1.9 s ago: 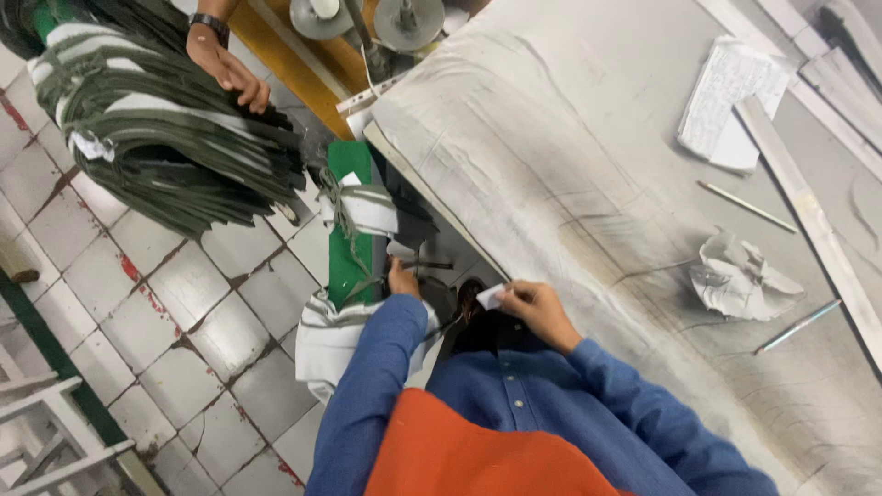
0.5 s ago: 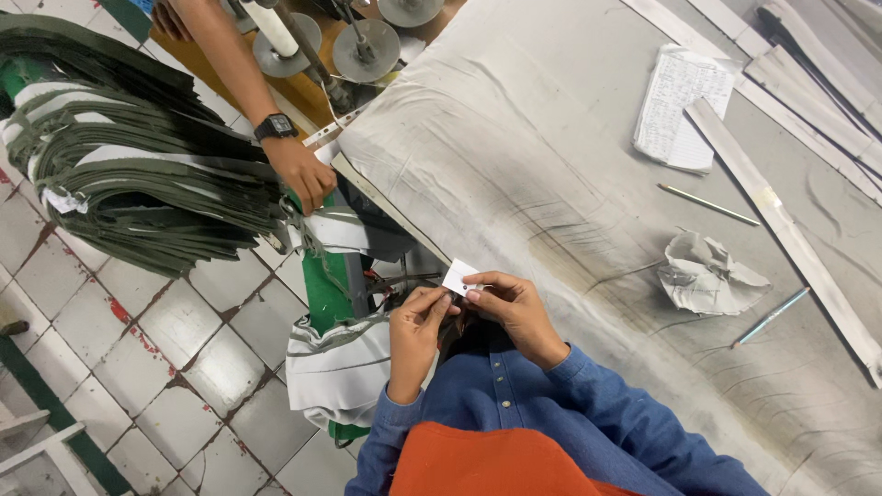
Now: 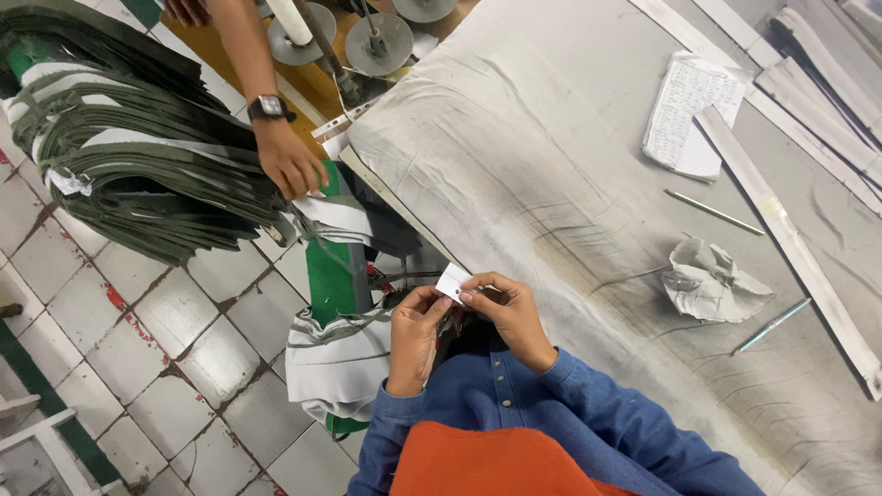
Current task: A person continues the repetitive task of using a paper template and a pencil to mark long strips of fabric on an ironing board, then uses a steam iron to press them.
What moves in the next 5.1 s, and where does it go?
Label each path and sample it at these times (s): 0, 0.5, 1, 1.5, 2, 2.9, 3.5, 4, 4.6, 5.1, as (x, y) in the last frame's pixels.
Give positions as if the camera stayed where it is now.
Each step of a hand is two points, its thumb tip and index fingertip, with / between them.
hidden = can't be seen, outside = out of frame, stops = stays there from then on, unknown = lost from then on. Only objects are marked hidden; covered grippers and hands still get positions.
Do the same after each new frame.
small white paper label: (453, 282) (446, 283) (435, 285) (435, 287) (426, 286) (437, 270) (443, 262) (445, 263) (450, 266) (453, 276)
left hand: (456, 301)/(450, 294) (450, 299)/(444, 293) (439, 302)/(437, 297) (438, 302)/(438, 301) (433, 299)/(430, 297) (440, 285)/(435, 281) (446, 276)/(445, 275) (449, 277)/(447, 277) (450, 280)/(447, 278) (456, 284)/(453, 283)
right hand: (461, 303)/(463, 291) (449, 303)/(449, 292) (448, 300)/(445, 295) (448, 305)/(445, 301) (443, 302)/(440, 299) (450, 284)/(444, 279) (458, 277)/(456, 274) (465, 289)/(455, 285) stops

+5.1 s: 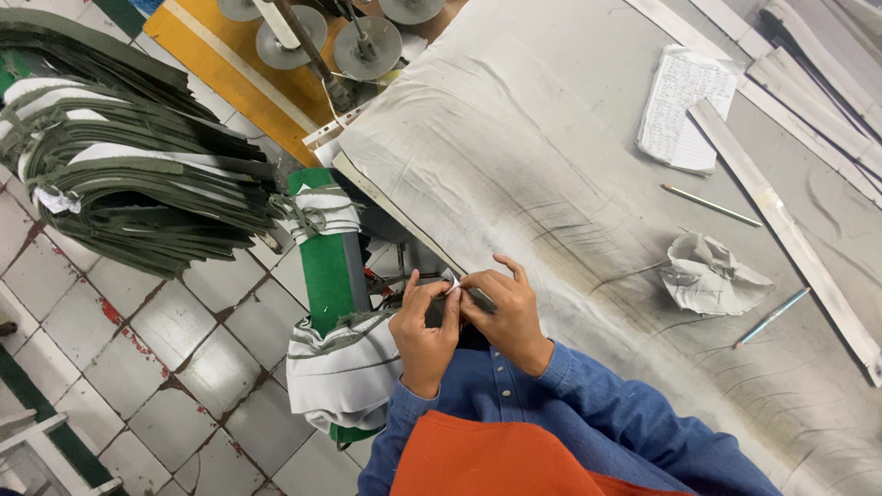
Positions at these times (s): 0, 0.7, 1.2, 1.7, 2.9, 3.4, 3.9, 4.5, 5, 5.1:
small white paper label: (452, 284) (450, 280) (446, 285) (440, 283) (327, 302) hidden hidden hidden hidden hidden
crumpled white paper: (711, 276) (711, 276) (711, 276) (711, 276) (711, 276) (683, 290) (684, 406) outside hidden hidden
left hand: (456, 293)/(453, 291) (451, 295)/(454, 300) (447, 292)/(451, 307) (443, 291)/(440, 304) (314, 313)/(291, 311) (536, 305)/(538, 274) (656, 386)/(681, 406) (762, 487)/(751, 484) (723, 446)/(715, 443) (724, 442)/(716, 439)
right hand: (465, 295)/(461, 293) (468, 294)/(462, 292) (458, 297)/(462, 292) (451, 297)/(454, 292) (385, 205)/(375, 176) (640, 305)/(645, 297) (679, 411)/(686, 389) outside outside outside

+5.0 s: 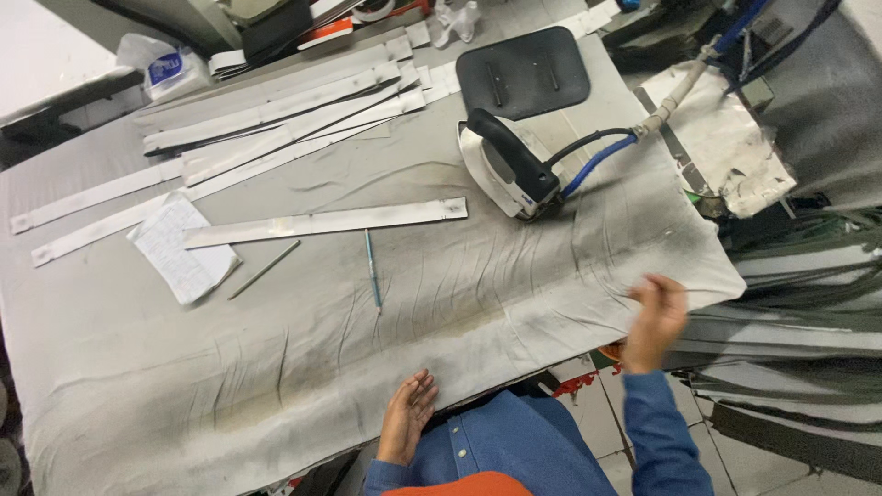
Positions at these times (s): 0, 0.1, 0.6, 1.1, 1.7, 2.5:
long white template strip: (328, 222) (328, 222) (328, 222) (328, 222) (328, 222) (304, 314)
left hand: (415, 385)/(427, 377) (410, 385)/(423, 375) (391, 397)/(395, 384) (393, 387)/(394, 384) (389, 385)/(392, 383) (197, 322)/(218, 312)
right hand: (639, 294)/(640, 288) (507, 263)/(502, 253) (520, 319)/(517, 313) (522, 455)/(520, 450) (436, 288)/(433, 274) (400, 354)/(392, 320)

